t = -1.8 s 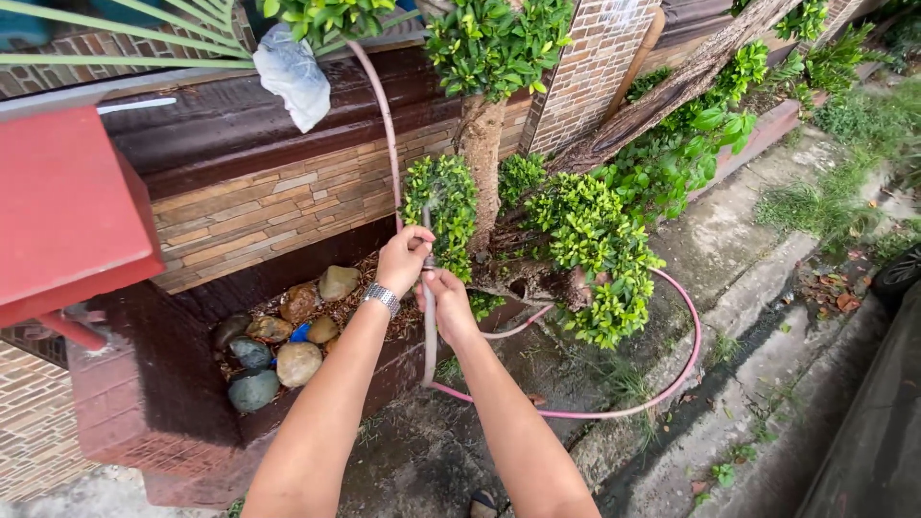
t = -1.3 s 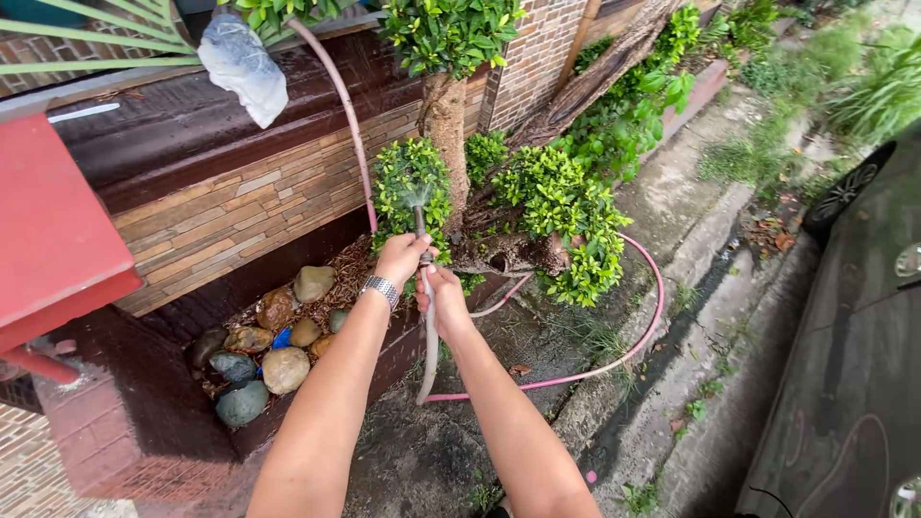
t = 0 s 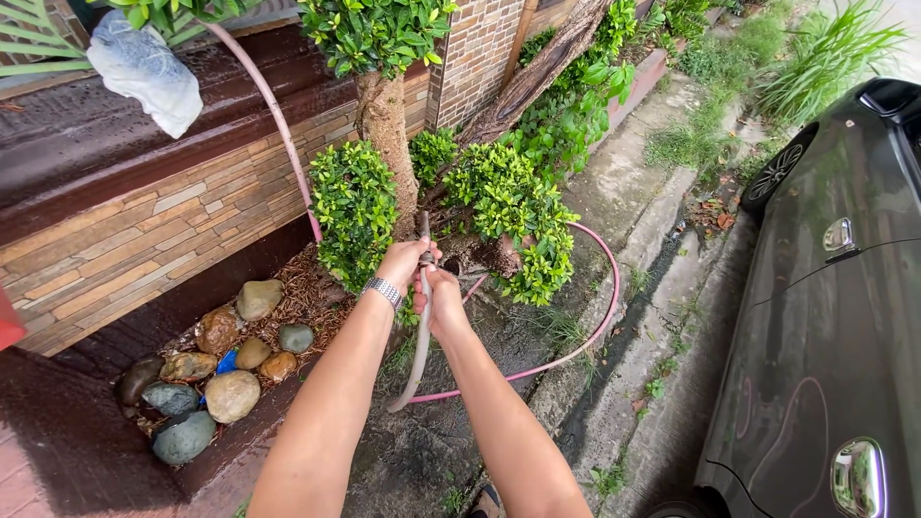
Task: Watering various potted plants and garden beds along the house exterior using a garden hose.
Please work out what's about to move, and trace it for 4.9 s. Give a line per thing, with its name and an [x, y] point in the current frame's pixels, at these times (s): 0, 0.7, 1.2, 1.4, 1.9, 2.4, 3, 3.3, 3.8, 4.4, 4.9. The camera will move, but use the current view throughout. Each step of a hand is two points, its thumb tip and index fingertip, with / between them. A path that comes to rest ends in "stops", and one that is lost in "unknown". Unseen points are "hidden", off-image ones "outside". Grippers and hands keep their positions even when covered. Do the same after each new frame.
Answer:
pink garden hose with spray nozzle: [426, 302] [406, 312] [383, 334] [374, 334] [424, 322] [407, 351] [339, 388] [340, 381] [411, 365] [517, 361] [536, 364]
left hand: [426, 238]/[435, 251] [409, 243]/[404, 257] [370, 264]/[372, 282] [360, 274]/[354, 275] [361, 297]/[364, 288] [395, 337]/[393, 315] [334, 386]/[315, 357] [336, 379]/[319, 350] [400, 357]/[389, 333] [454, 341]/[452, 319] [465, 349]/[468, 333]
right hand: [430, 264]/[420, 275] [404, 267]/[400, 280] [374, 290]/[375, 292] [365, 291]/[364, 283] [421, 281]/[416, 269] [400, 310]/[401, 294] [320, 335]/[328, 334] [325, 332]/[323, 340] [402, 333]/[393, 332] [521, 329]/[510, 324] [540, 333]/[537, 320]

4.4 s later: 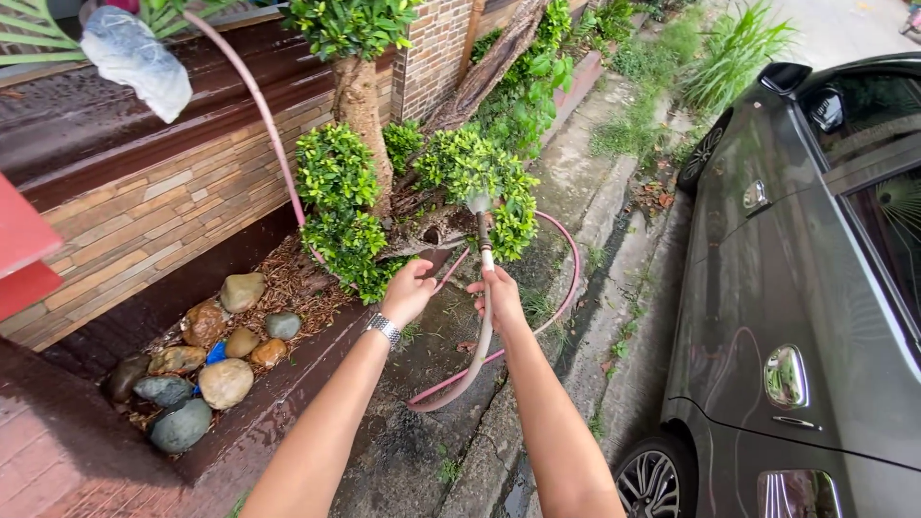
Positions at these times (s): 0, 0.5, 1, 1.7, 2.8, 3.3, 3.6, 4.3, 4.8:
pink garden hose with spray nozzle: [488, 298] [504, 297] [500, 296] [484, 313] [367, 327] [385, 324] [394, 321] [388, 308] [402, 306]
left hand: [432, 281]/[429, 264] [442, 287]/[443, 275] [440, 289]/[441, 280] [445, 303]/[444, 293] [355, 321]/[345, 293] [378, 316]/[376, 297] [381, 316]/[384, 300] [364, 315]/[375, 284] [379, 309]/[391, 275]
right hand: [488, 269]/[479, 268] [504, 268]/[501, 261] [494, 282]/[499, 280] [477, 293]/[483, 294] [355, 318]/[356, 314] [375, 313]/[375, 309] [385, 313]/[383, 309] [375, 306]/[377, 305] [391, 302]/[392, 294]

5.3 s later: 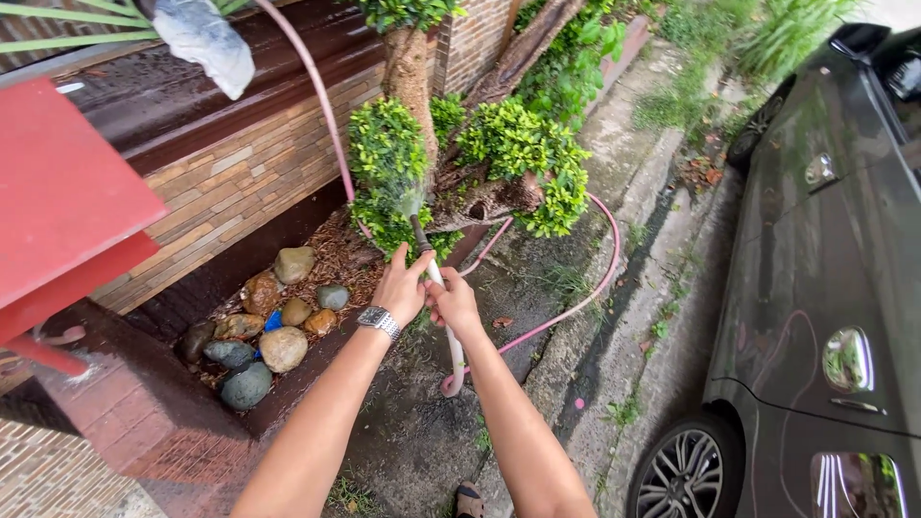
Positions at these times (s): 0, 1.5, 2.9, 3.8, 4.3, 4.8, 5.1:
pink garden hose with spray nozzle: [437, 282] [524, 206] [526, 213] [418, 229] [413, 242] [462, 203] [503, 162]
left hand: [417, 285]/[433, 252] [513, 205]/[519, 177] [518, 215]/[523, 187] [404, 234]/[414, 205] [399, 246]/[409, 218] [450, 209]/[460, 182] [499, 167]/[502, 143]
right hand: [428, 283]/[429, 276] [516, 203]/[511, 199] [519, 209]/[511, 206] [410, 229]/[404, 223] [406, 244]/[403, 234] [457, 206]/[452, 200] [498, 165]/[490, 170]

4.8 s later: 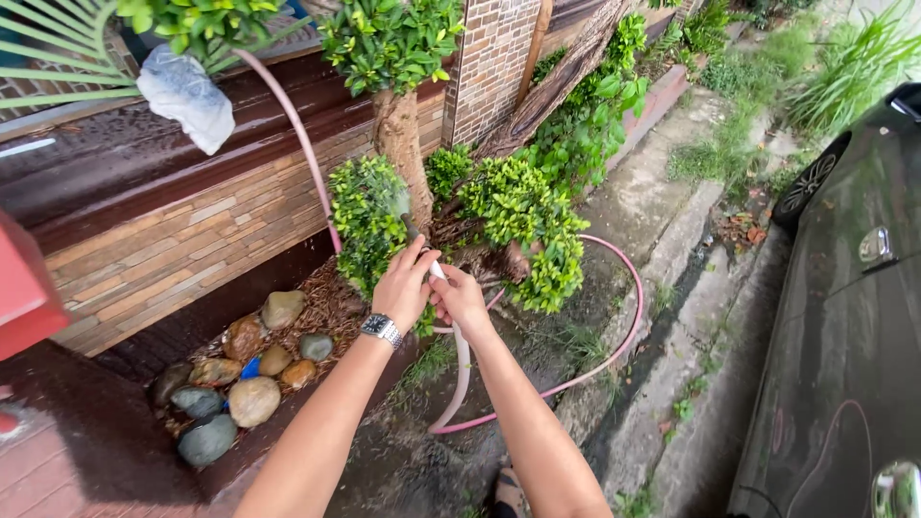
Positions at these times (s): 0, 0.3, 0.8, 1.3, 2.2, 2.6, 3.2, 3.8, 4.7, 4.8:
pink garden hose with spray nozzle: [439, 275] [492, 229] [504, 182] [469, 139] [458, 127] [482, 119] [502, 123] [472, 136] [448, 195] [448, 197]
left hand: [425, 282]/[436, 254] [486, 235]/[490, 209] [496, 187]/[502, 157] [457, 147]/[465, 111] [442, 136]/[455, 98] [468, 125]/[481, 90] [490, 130]/[501, 95] [457, 143]/[468, 107] [434, 203]/[444, 168] [435, 203]/[445, 168]
right hand: [433, 279]/[431, 269] [486, 233]/[478, 236] [499, 185]/[485, 181] [462, 141]/[450, 139] [453, 130]/[444, 125] [477, 121]/[468, 120] [498, 125]/[488, 125] [466, 138]/[458, 137] [441, 202]/[437, 195] [443, 202]/[437, 197]

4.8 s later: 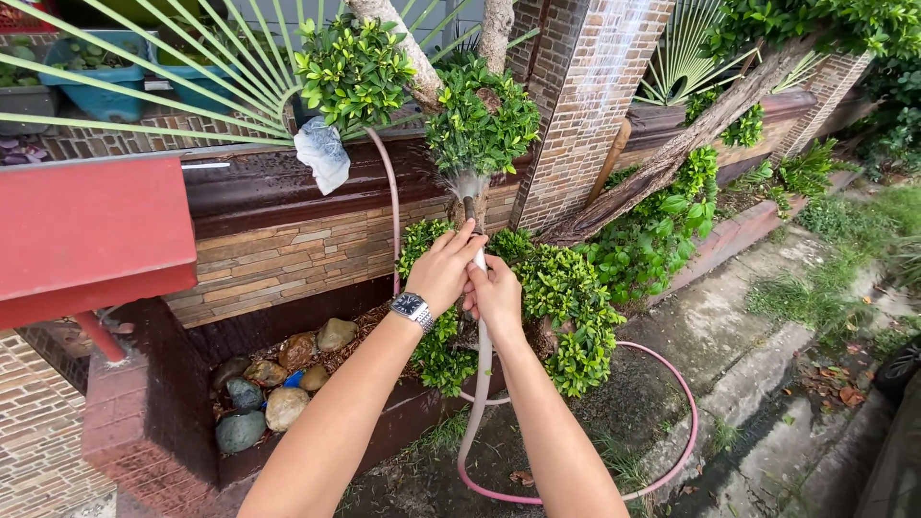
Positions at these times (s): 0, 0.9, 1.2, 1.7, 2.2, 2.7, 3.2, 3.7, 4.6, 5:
pink garden hose with spray nozzle: [479, 262] [386, 225] [347, 212] [337, 219] [333, 215] [331, 211] [327, 207] stops
left hand: [467, 265]/[482, 238] [371, 229]/[388, 195] [331, 217]/[350, 182] [322, 226]/[341, 190] [319, 220]/[336, 182] [316, 217]/[335, 179] [313, 214]/[331, 173] [312, 210]/[329, 169] stops
right hand: [472, 265]/[470, 260] [372, 228]/[375, 224] [333, 215]/[343, 206] [323, 222]/[336, 211] [318, 217]/[332, 207] [315, 214]/[332, 203] [309, 211]/[326, 201] [304, 208]/[321, 198] [304, 206]/[320, 196] [312, 205]/[327, 195]

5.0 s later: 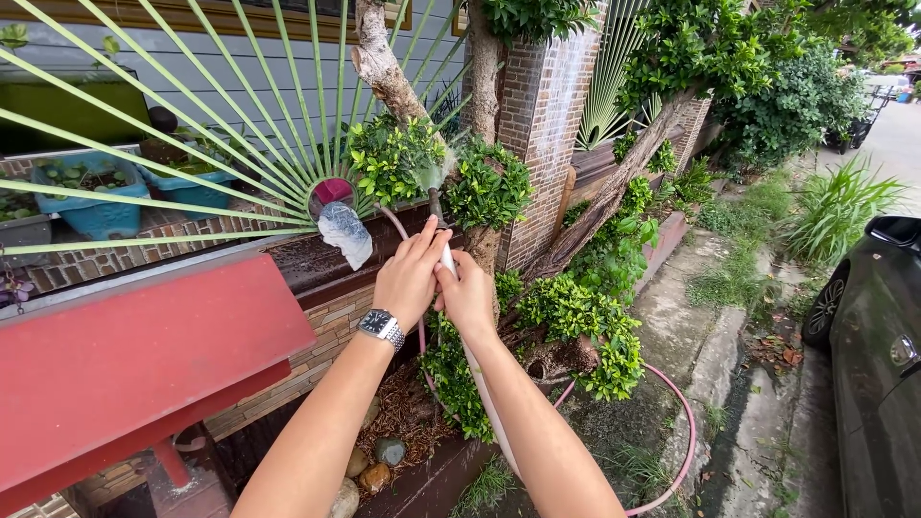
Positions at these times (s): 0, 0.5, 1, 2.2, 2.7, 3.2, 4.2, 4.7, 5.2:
pink garden hose with spray nozzle: [448, 260] [490, 263] [534, 257] [536, 272] [538, 288] [532, 316] [506, 347] [506, 325] [505, 348]
left hand: [432, 269]/[446, 231] [475, 268]/[489, 232] [519, 263]/[535, 230] [522, 279]/[535, 248] [526, 292]/[537, 261] [519, 321]/[529, 289] [494, 355]/[504, 324] [493, 332]/[504, 301] [492, 353]/[502, 325]
right hand: [437, 265]/[439, 256] [479, 264]/[479, 258] [524, 260]/[523, 256] [527, 275]/[525, 270] [529, 290]/[528, 285] [525, 318]/[520, 312] [499, 351]/[497, 346] [498, 330]/[498, 323] [499, 352]/[497, 346]

